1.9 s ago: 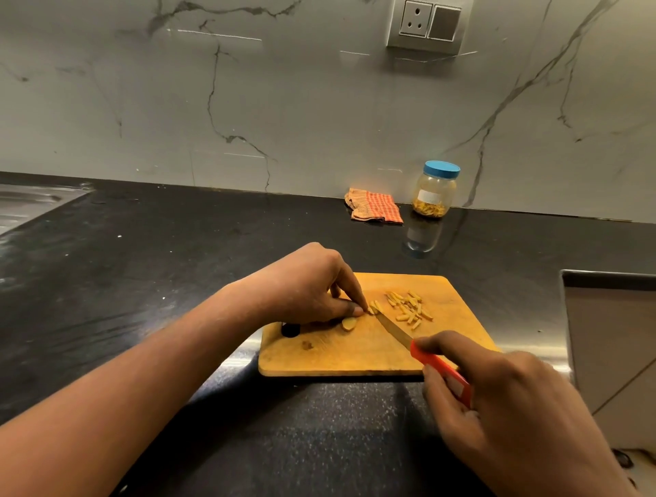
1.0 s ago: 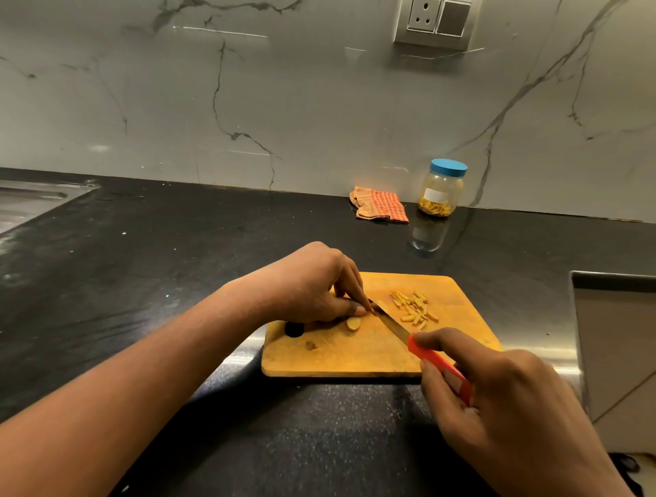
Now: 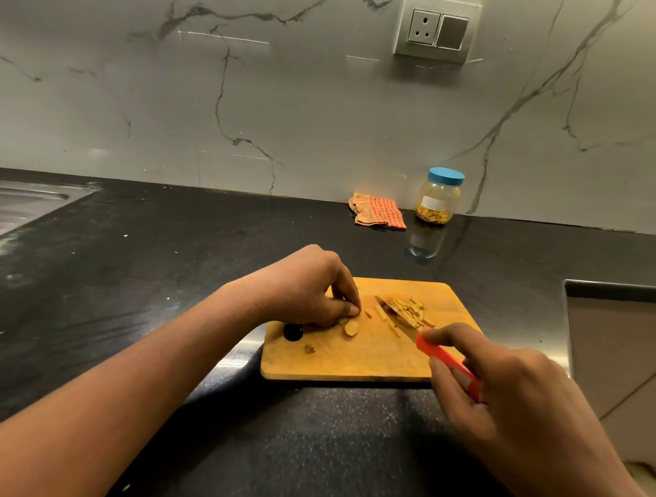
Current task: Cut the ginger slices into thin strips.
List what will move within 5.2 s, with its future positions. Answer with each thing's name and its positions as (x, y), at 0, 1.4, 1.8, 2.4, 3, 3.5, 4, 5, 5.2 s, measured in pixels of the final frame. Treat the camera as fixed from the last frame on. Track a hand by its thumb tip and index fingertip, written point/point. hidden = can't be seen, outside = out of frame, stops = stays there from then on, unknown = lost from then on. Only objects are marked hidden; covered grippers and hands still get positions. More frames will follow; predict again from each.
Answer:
red-handled paring knife: (424, 343) (428, 347) (433, 343) (421, 353) (419, 357) (424, 366) (417, 357) (402, 354) (414, 362)
round ginger slice: (351, 328) (350, 328) (357, 325) (368, 326) stops
left hand: (355, 307)/(366, 308) (358, 342)/(372, 318) (357, 325)/(369, 313) (374, 323)/(371, 314) (373, 321)/(369, 315) stops
right hand: (426, 380)/(416, 349) (428, 375)/(420, 341) (433, 375)/(425, 339) (423, 387)/(411, 350) (425, 391)/(407, 355) (430, 404)/(419, 362) (414, 408)/(404, 367) (400, 381)/(389, 348) (418, 402)/(407, 365)

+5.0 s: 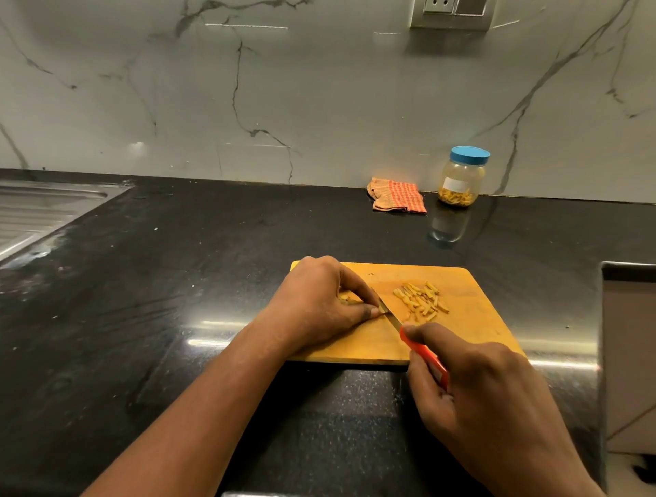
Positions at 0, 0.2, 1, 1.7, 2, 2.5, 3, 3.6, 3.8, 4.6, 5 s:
red-handled paring knife: (410, 338) (421, 346) (422, 342) (414, 343) (438, 339) (421, 342) (420, 342) (419, 340) (411, 335) (432, 335) (421, 347)
right hand: (407, 364)/(398, 333) (423, 385)/(414, 349) (423, 389)/(411, 355) (414, 372)/(406, 339) (439, 374)/(427, 341) (429, 375)/(416, 339) (420, 386)/(413, 346) (423, 386)/(412, 346) (412, 368)/(402, 336) (441, 370)/(427, 335) (421, 378)/(415, 340)

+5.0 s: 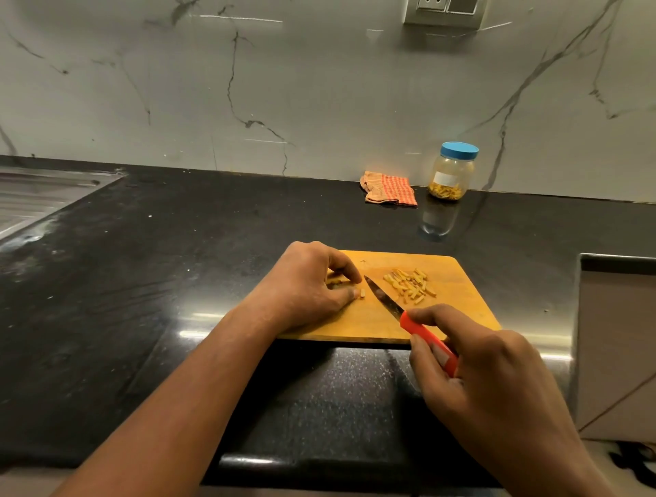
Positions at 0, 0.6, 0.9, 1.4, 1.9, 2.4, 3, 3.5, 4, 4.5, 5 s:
red-handled paring knife: (408, 322) (400, 324) (399, 324) (399, 325) (392, 322) (396, 321) (410, 321) (424, 320) (425, 315) (424, 319) (418, 321)
thin ginger slice: hidden hidden hidden hidden hidden hidden hidden (351, 287) (374, 286) (373, 291) (378, 292)
left hand: (360, 290)/(366, 282) (362, 290)/(363, 288) (364, 290)/(383, 237) (360, 283)/(373, 227) (354, 290)/(364, 249) (343, 293)/(359, 258) (341, 287)/(353, 262) (361, 273)/(363, 258) (375, 284)/(380, 267) (368, 293)/(379, 276) (384, 292)/(380, 288)
right hand: (408, 350)/(402, 316) (398, 353)/(394, 323) (395, 353)/(391, 322) (393, 354)/(389, 321) (383, 339)/(381, 310) (397, 338)/(389, 317) (410, 339)/(402, 311) (425, 343)/(420, 314) (426, 340)/(422, 308) (426, 344)/(422, 312) (416, 351)/(405, 315)

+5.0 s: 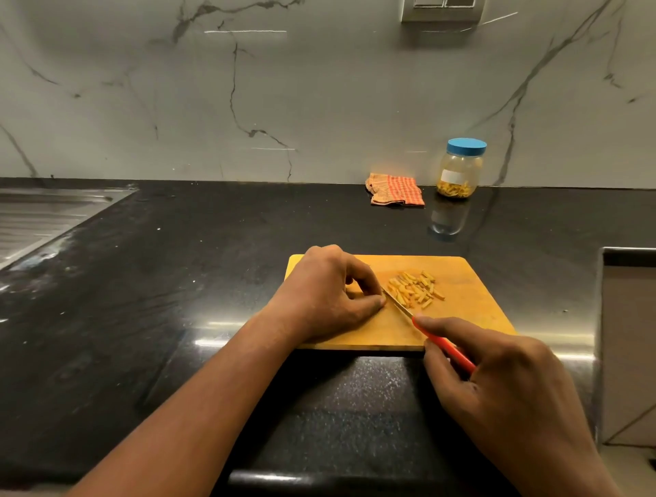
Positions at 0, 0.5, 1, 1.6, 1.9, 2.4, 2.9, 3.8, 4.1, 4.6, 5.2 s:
red-handled paring knife: (422, 327) (420, 324) (418, 328) (406, 320) (412, 325) (413, 323) (403, 318) (410, 321) (405, 321) (396, 315) (422, 322)
left hand: (388, 297)/(384, 293) (374, 297)/(376, 292) (377, 293)/(376, 287) (377, 295)/(373, 291) stops
right hand: (422, 359)/(409, 321) (424, 360)/(414, 317) (419, 361)/(411, 319) (409, 347)/(401, 314) (418, 352)/(406, 318) (417, 356)/(406, 323) (402, 347)/(394, 314) (415, 360)/(405, 325) (407, 353)/(399, 321) (396, 341)/(388, 312) (433, 353)/(419, 323)

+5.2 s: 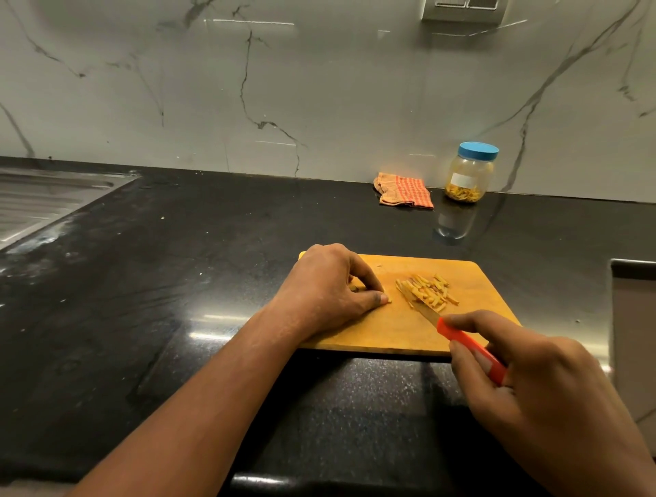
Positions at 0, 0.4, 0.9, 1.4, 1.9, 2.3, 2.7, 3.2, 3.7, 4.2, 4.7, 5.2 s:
red-handled paring knife: (445, 327) (429, 327) (415, 322) (438, 327) (425, 327) (416, 322) (441, 331) (426, 329) (409, 320) (437, 318) (423, 333) (428, 326)
left hand: (390, 293)/(384, 291) (389, 294)/(385, 290) (389, 294)/(386, 293) (390, 293)/(383, 291) (383, 295)/(386, 292) (383, 295)/(388, 291) (381, 294)/(385, 291) (382, 295)/(386, 293) (383, 295)/(386, 292) (377, 291)/(379, 289) (370, 297)/(374, 298) (350, 274)/(362, 267)
right hand: (455, 359)/(442, 328) (433, 363)/(424, 330) (412, 349)/(406, 319) (442, 358)/(434, 326) (424, 361)/(417, 327) (413, 346)/(406, 316) (445, 363)/(434, 331) (422, 357)/(414, 324) (404, 345)/(399, 316) (440, 348)/(433, 318) (418, 361)/(413, 327) (424, 349)/(420, 321)

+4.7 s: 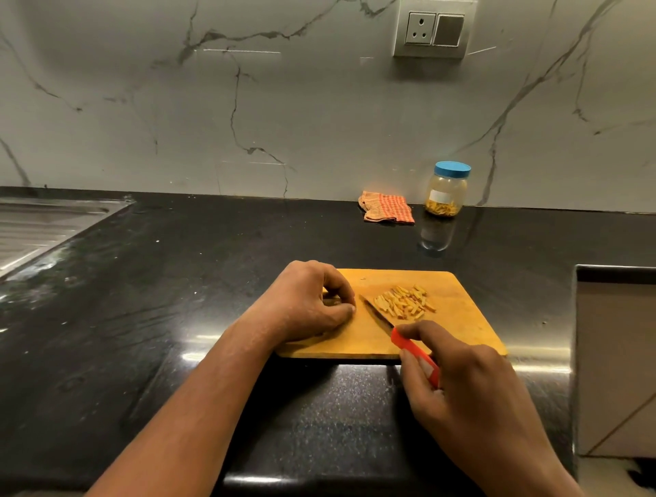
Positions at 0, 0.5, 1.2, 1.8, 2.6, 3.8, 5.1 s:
small ginger slice: hidden (336, 301) (343, 299) (355, 292) (359, 299) stops
left hand: (354, 308)/(357, 308) (335, 287)/(345, 281) (345, 294)/(351, 289) (353, 291)/(362, 286) (361, 296)/(363, 294) (359, 297)/(359, 296) (357, 295)/(357, 295)
right hand: (395, 363)/(391, 333) (401, 352)/(397, 327) (403, 354)/(399, 326) (401, 362)/(396, 330) (393, 365)/(388, 328) (396, 355)/(389, 325) (399, 345)/(391, 319)

